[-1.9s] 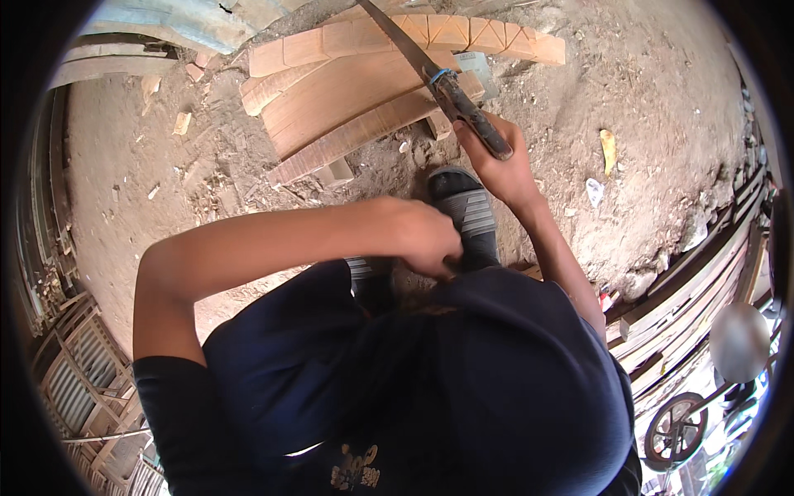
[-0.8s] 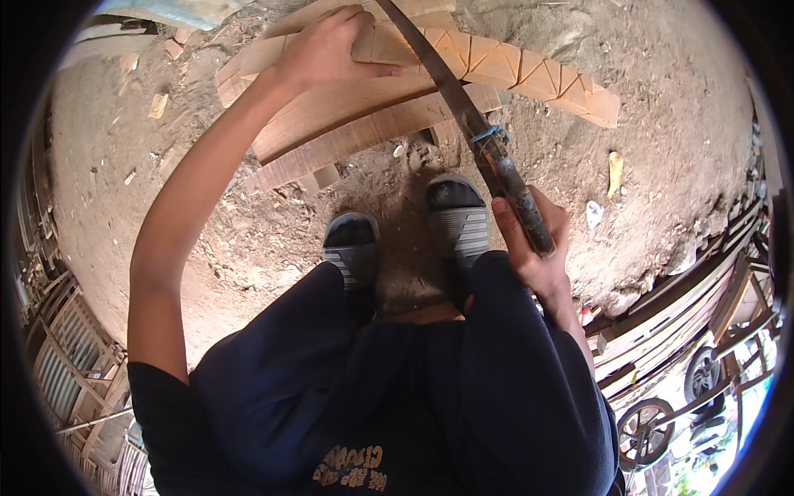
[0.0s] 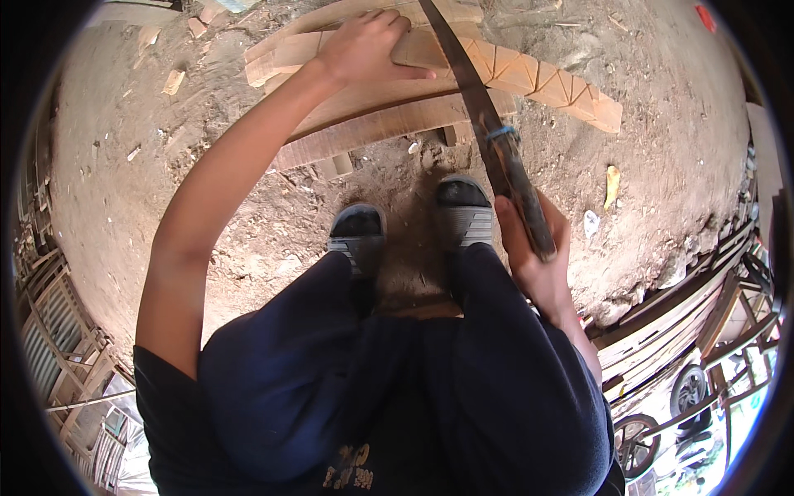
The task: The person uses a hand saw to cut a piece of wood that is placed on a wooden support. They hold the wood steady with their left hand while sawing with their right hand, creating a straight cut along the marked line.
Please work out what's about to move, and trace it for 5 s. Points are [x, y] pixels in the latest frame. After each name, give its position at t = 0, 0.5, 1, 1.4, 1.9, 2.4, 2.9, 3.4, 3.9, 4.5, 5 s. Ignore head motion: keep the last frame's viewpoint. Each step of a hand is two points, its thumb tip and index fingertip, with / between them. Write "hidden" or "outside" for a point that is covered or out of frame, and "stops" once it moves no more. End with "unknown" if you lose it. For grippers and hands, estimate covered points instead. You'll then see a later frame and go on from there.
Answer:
hand saw with blue tie: [493, 125] [495, 118] [487, 89] [483, 97] [499, 124] [479, 69] [540, 101] [494, 104] [500, 104] [502, 108] [455, 114]
wooden plank with zigzag cuts: [434, 51] [431, 46] [442, 50] [441, 49] [445, 52] [440, 48] [440, 28] [428, 60] [429, 62] [413, 58] [396, 69]
left hand: [430, 78]/[401, 27] [424, 71]/[406, 25] [425, 70]/[403, 23] [424, 72]/[402, 24] [420, 69]/[400, 22] [421, 69]/[397, 23] [417, 58]/[371, 23] [433, 83]/[375, 62] [418, 54]/[390, 69] [381, 41]/[376, 77] [377, 49]/[377, 70]
right hand: [499, 199]/[502, 208] [498, 196]/[500, 208] [491, 158]/[491, 177] [488, 175]/[490, 184] [494, 189]/[493, 193] [483, 131]/[482, 148] [530, 174]/[522, 185] [499, 177]/[500, 191] [503, 175]/[502, 187] [502, 182]/[499, 192] [466, 186]/[473, 197]

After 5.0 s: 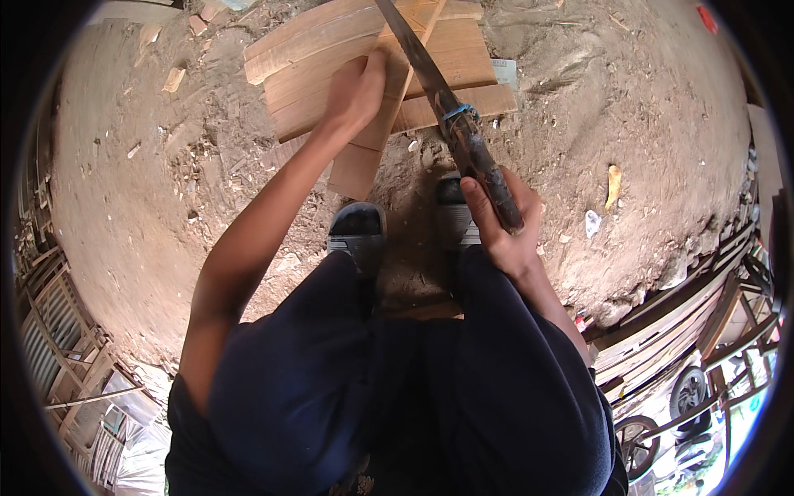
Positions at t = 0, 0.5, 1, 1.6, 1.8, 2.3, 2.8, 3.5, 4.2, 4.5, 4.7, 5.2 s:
hand saw with blue tie: [454, 110] [448, 111] [463, 127] [483, 164] [478, 161] [486, 162] [486, 154] [494, 163] [496, 161] [514, 172] [491, 146] [503, 160]
left hand: [376, 46]/[376, 67] [389, 54]/[378, 71] [388, 55]/[379, 74] [384, 58]/[376, 69] [383, 65]/[374, 76] [388, 59]/[379, 76] stops
right hand: [465, 183]/[473, 194] [459, 187]/[469, 198] [487, 206]/[502, 216] [510, 232]/[523, 227] [506, 229]/[524, 225] [511, 231]/[518, 222] [514, 229]/[515, 217] [523, 233]/[532, 234] [526, 231]/[526, 226] [535, 235]/[538, 232] [525, 223]/[522, 214] [528, 227]/[531, 222]

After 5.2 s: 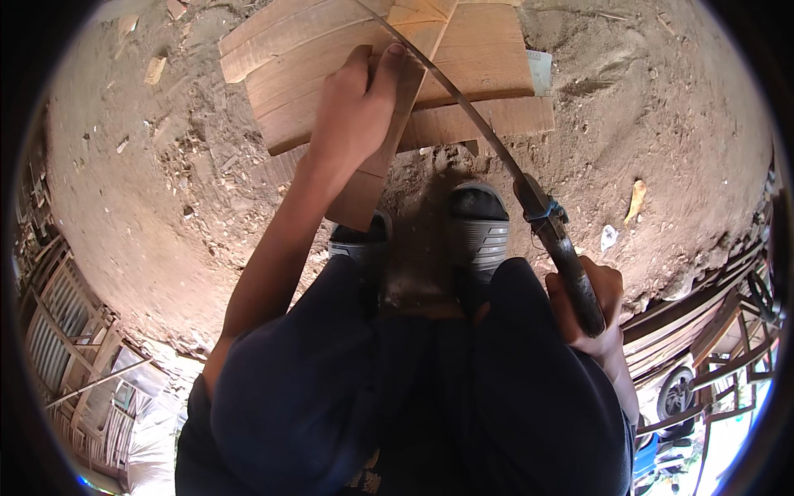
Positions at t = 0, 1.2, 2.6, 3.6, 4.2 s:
hand saw with blue tie: [530, 195] [526, 181] [532, 193] [506, 155] [510, 150]
left hand: [396, 47]/[382, 68] [395, 43]/[382, 64] [389, 51]/[374, 64] [378, 37]/[374, 63] [369, 39]/[368, 55]
right hand: [546, 280]/[550, 274] [552, 273]/[554, 262] [552, 270]/[563, 280] [541, 252]/[547, 260] [542, 248]/[546, 248]

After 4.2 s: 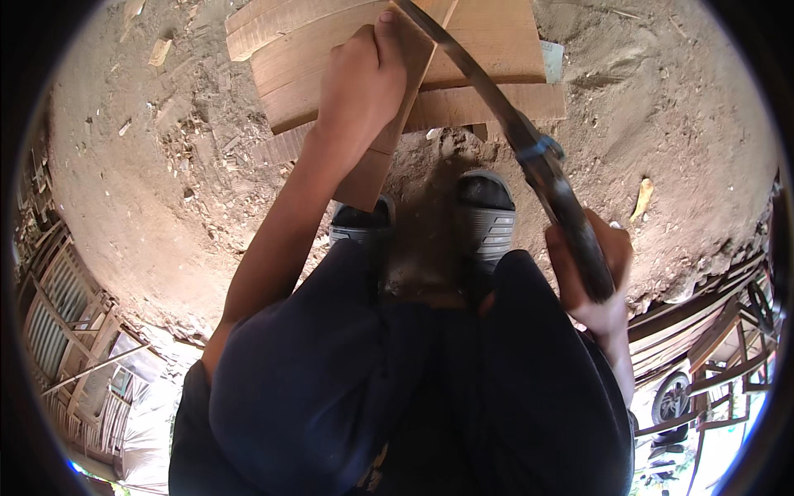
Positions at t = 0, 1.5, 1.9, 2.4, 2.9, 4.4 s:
hand saw with blue tie: [524, 135] [511, 116] [541, 136] [561, 183] [567, 199] [513, 113]
right hand: [554, 237]/[557, 238] [549, 236]/[552, 233] [572, 254]/[577, 259] [583, 292]/[587, 294] [579, 286]/[583, 290] [551, 226]/[549, 224]

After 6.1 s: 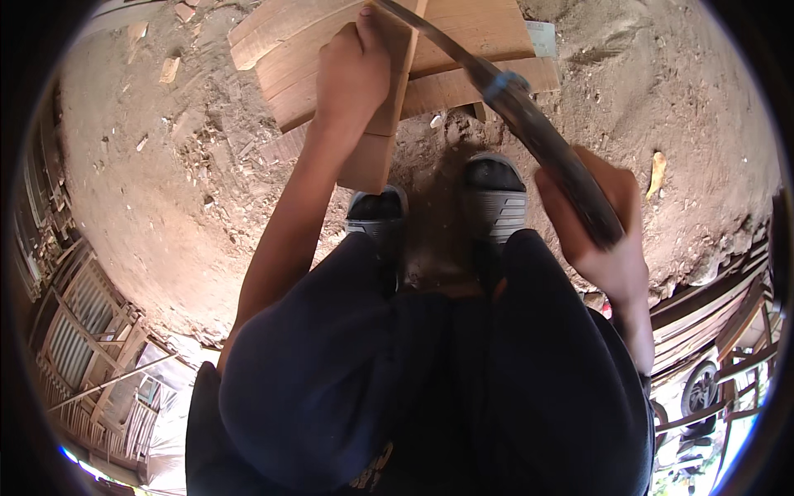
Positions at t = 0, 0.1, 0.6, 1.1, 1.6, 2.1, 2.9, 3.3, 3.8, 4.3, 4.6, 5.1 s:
hand saw with blue tie: [490, 79] [508, 102] [470, 65] [458, 43] [469, 44] [485, 61] [557, 142] [576, 196] [562, 192] [541, 211] [537, 233] [535, 244]
wooden plank with zigzag cuts: [396, 22] [392, 18] [392, 14] [397, 13] [398, 15] [398, 15] [400, 18] [397, 6] [374, 5] outside outside [395, 13]
left hand: [358, 12]/[363, 35] [361, 10]/[365, 31] [363, 14]/[361, 23] [368, 5]/[369, 31] [372, 10]/[363, 32] [367, 10]/[360, 23] [359, 6]/[358, 19] [382, 22]/[364, 24] [399, 50]/[348, 24] [411, 46]/[373, 19] [415, 49]/[364, 17] [403, 68]/[350, 31]
right hand: [538, 169]/[536, 172] [553, 195]/[553, 197] [521, 160]/[522, 163] [515, 138]/[520, 140] [533, 154]/[531, 140] [543, 166]/[543, 164] [588, 226]/[589, 233] [597, 260]/[601, 275] [582, 266]/[585, 271] [549, 289]/[548, 288] [538, 305]/[543, 308] [539, 315]/[537, 300]

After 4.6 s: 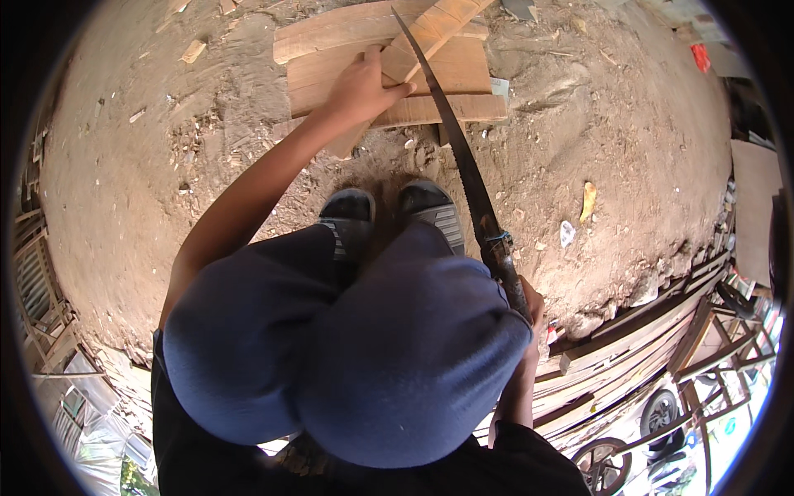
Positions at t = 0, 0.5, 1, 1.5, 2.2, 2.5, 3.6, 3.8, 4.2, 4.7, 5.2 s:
hand saw with blue tie: [489, 224] [488, 233] [489, 219] [496, 233] [498, 205] [488, 180] [471, 124] [476, 144] [467, 123] [461, 108] [448, 80]
wooden plank with zigzag cuts: [412, 47] [402, 56] [398, 58] [396, 59] [386, 58] [387, 57] [395, 60] [387, 60] [384, 57] [385, 58] [391, 59]
left hand: [408, 85]/[377, 56] [397, 96]/[365, 63] [396, 96]/[363, 64] [395, 96]/[365, 62] [392, 90]/[361, 60] [391, 91]/[361, 54] [394, 92]/[370, 56] [389, 92]/[363, 59] [391, 90]/[365, 64] [385, 93]/[360, 65] [393, 91]/[369, 67]
right hand: [495, 286]/[499, 293] [496, 296]/[493, 285] [495, 289]/[491, 281] [505, 287]/[496, 280] [515, 264]/[512, 266] [506, 244]/[503, 251] [491, 193]/[492, 197] [492, 202]/[491, 204] [487, 187]/[487, 193] [476, 163]/[480, 174] [460, 134]/[460, 139]

